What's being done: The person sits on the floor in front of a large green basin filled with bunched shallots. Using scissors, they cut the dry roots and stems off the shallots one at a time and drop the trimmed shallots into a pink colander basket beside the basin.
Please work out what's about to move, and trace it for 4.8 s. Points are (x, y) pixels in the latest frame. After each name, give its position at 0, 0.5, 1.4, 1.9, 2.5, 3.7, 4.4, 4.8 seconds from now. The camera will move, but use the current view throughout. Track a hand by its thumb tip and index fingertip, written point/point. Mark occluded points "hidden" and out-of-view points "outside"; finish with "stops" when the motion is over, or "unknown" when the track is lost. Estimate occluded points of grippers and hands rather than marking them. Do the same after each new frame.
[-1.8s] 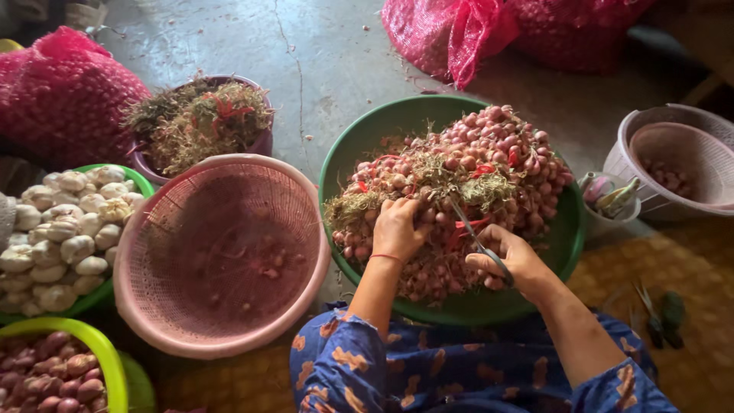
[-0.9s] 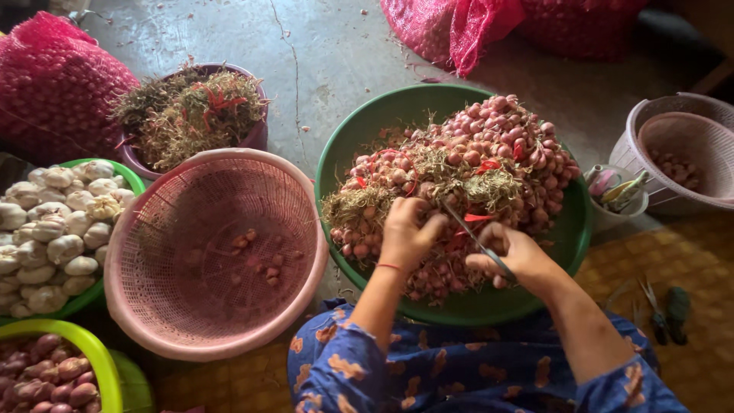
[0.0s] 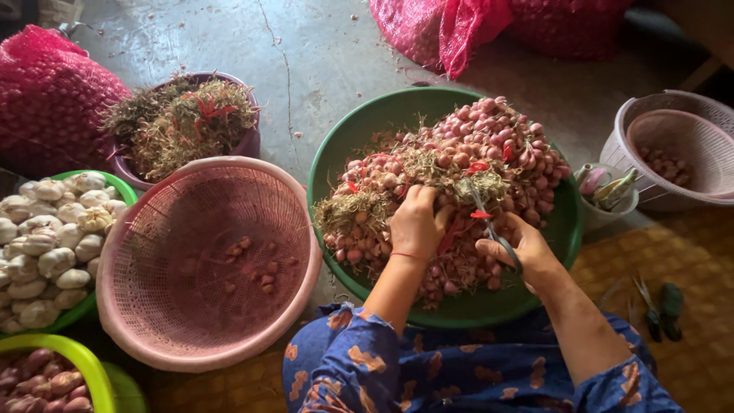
dark-handled metal scissors: (491, 228) (497, 235) (475, 230) (485, 247) (466, 234) (471, 236) (470, 199) (512, 175)
shallot bunch tied with red string: (468, 187) (468, 187) (468, 187) (468, 187) (468, 187) (468, 187) (439, 192) (470, 168)
left hand: (447, 208)/(433, 199) (451, 194)/(437, 192) (418, 207)/(418, 203) (433, 205)/(425, 207) (427, 203)/(422, 209) (434, 217)/(430, 207) (331, 208)/(329, 205) (408, 195)/(401, 166)
right hand: (479, 243)/(483, 227) (489, 248)/(490, 233) (465, 243)/(472, 236) (479, 262)/(483, 253) (454, 240)/(451, 236) (456, 244)/(452, 228) (451, 192)/(476, 163) (485, 169)/(512, 133)

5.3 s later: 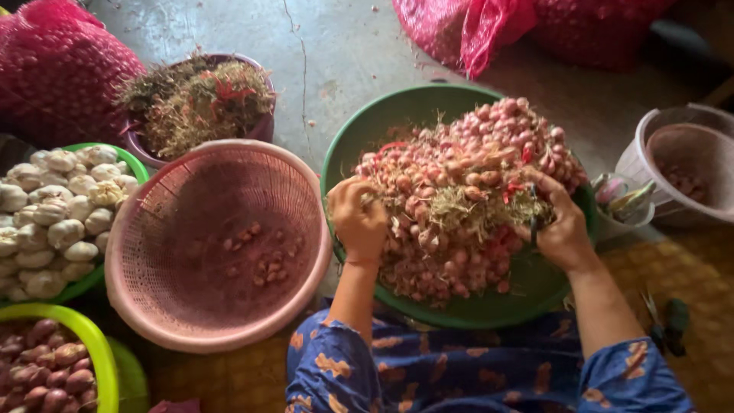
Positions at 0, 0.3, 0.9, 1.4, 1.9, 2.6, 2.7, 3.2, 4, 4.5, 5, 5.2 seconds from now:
dark-handled metal scissors: (534, 218) (546, 211) (491, 252) (474, 243) (474, 239) (499, 245) (497, 249) (476, 264) (484, 271) (487, 268) (479, 255) (485, 260)
left hand: (371, 198)/(372, 189) (470, 189)/(469, 173) (451, 185)/(447, 185) (445, 201)/(441, 200) (434, 198)/(438, 199) (455, 204)/(448, 196) (455, 211)/(449, 197) (438, 206)/(433, 201) (446, 233)/(437, 224) (439, 242)/(424, 223) (431, 228)/(421, 223) (434, 230)/(427, 220)
right hand: (510, 224)/(529, 172) (520, 215)/(564, 171) (484, 261)/(483, 255) (461, 250)/(467, 250) (465, 247)/(466, 245) (490, 261)/(498, 256) (486, 263)/(493, 258) (468, 274)/(466, 269) (477, 287)/(487, 276) (479, 282)/(477, 264) (470, 270)/(462, 248) (479, 277)/(467, 252)

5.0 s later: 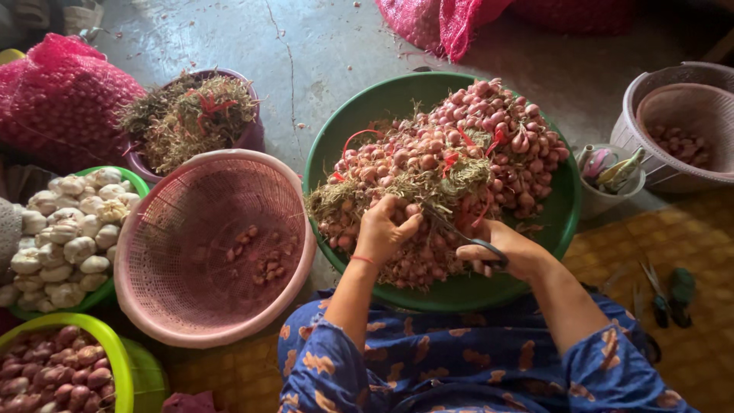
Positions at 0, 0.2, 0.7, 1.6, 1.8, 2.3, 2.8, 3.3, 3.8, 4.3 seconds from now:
dark-handled metal scissors: (468, 239) (474, 243) (457, 232) (466, 239) (454, 243) (430, 233) (442, 226) (445, 244) (456, 235) (452, 240)
small pink shallot: hidden hidden hidden hidden (393, 203) (388, 219) hidden hidden hidden hidden
left hand: (419, 216)/(409, 212) (421, 217)/(414, 209) (428, 224)/(418, 208) (381, 196)/(380, 197) (401, 202)/(391, 199) (411, 217)/(400, 214) (364, 205)/(349, 193) (413, 222)/(407, 217) (418, 219)/(406, 211) (422, 223)/(415, 223)
right hand: (458, 254)/(453, 233) (467, 260)/(457, 236) (442, 240)/(446, 233) (462, 258)/(465, 244) (446, 261)/(455, 247) (414, 244)/(426, 238) (431, 241)/(441, 227) (431, 261)/(443, 243) (443, 251)/(454, 232) (438, 254)/(447, 237)

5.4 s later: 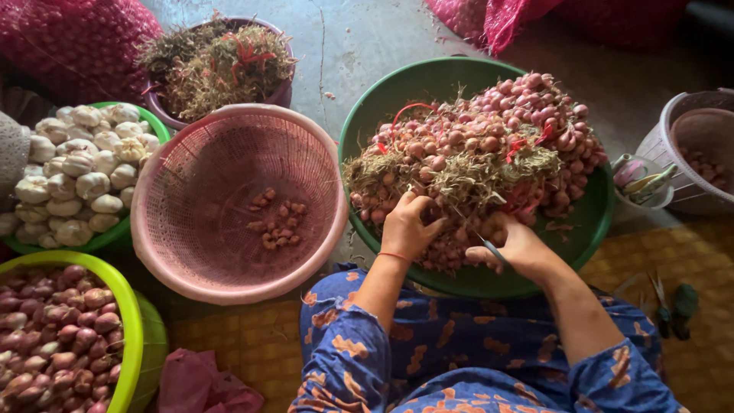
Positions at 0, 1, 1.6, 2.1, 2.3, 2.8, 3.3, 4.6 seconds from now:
dark-handled metal scissors: (482, 240) (488, 242) (471, 238) (515, 262) (491, 256) (497, 254) (490, 241) (542, 148)
small pink shallot: hidden hidden (436, 223) (440, 227) (441, 229) (445, 233) (457, 225) hidden
left hand: (445, 220)/(433, 208) (438, 210)/(428, 215) (446, 228)/(444, 217) (451, 226)/(445, 220) (456, 229)/(448, 218) (462, 234)/(459, 228) (468, 225)/(467, 217) (485, 187)/(481, 180)
right hand: (467, 253)/(477, 234) (475, 259)/(488, 236) (454, 252)/(463, 232) (499, 277)/(517, 226) (473, 272)/(484, 246) (483, 270)/(484, 238) (471, 254)/(479, 228) (526, 149)/(564, 126)

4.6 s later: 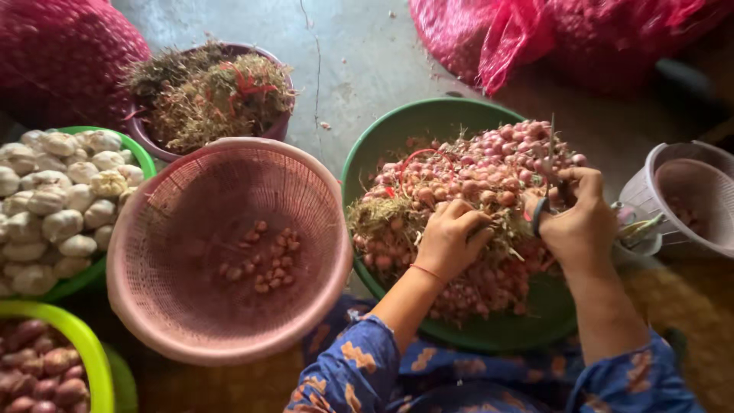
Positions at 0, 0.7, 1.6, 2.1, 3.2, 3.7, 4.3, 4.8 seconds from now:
dark-handled metal scissors: (545, 195) (516, 214) (475, 242) (491, 246) (475, 263) (467, 258) (465, 252) (488, 257)
shallot bunch tied with red string: (505, 212) (487, 229) (495, 215) stops
left hand: (489, 231)/(485, 224) (476, 270)/(475, 255) (450, 203)/(445, 200) (413, 198)/(415, 196) (428, 226)/(427, 213) (428, 213)/(426, 218) (438, 226)/(435, 224) (447, 239)/(432, 232)
right hand: (528, 195)/(567, 176) (489, 212)/(506, 162) (473, 253)/(469, 250) (491, 263)/(486, 257) (473, 280)/(474, 277) (466, 268)/(462, 269) (459, 260)/(458, 255) (487, 275)/(486, 267)

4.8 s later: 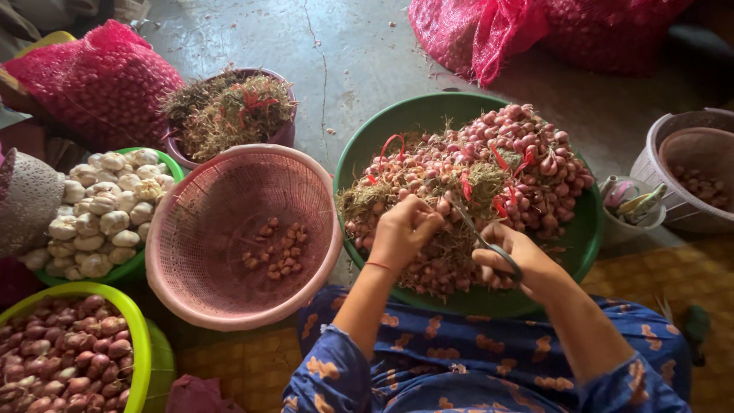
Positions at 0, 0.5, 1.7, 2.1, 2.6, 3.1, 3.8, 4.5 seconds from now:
dark-handled metal scissors: (479, 237) (479, 255) (481, 238) (466, 229) (466, 263) (454, 249) (478, 247) (459, 251)
small pink shallot: (423, 217) (413, 208) (407, 200) (403, 207) hidden hidden hidden hidden
left hand: (437, 222)/(424, 217) (428, 212)/(413, 220) (430, 204)/(426, 207) (427, 207)/(425, 207) (425, 240)/(414, 230) (418, 238)/(416, 232) (428, 222)/(420, 215) (426, 231)/(420, 226)
right hand: (476, 254)/(480, 248) (479, 272)/(483, 267) (477, 251)/(482, 250) (455, 243)/(466, 238) (456, 279)/(467, 272) (448, 264)/(456, 251) (470, 264)/(479, 258) (447, 263)/(454, 253)

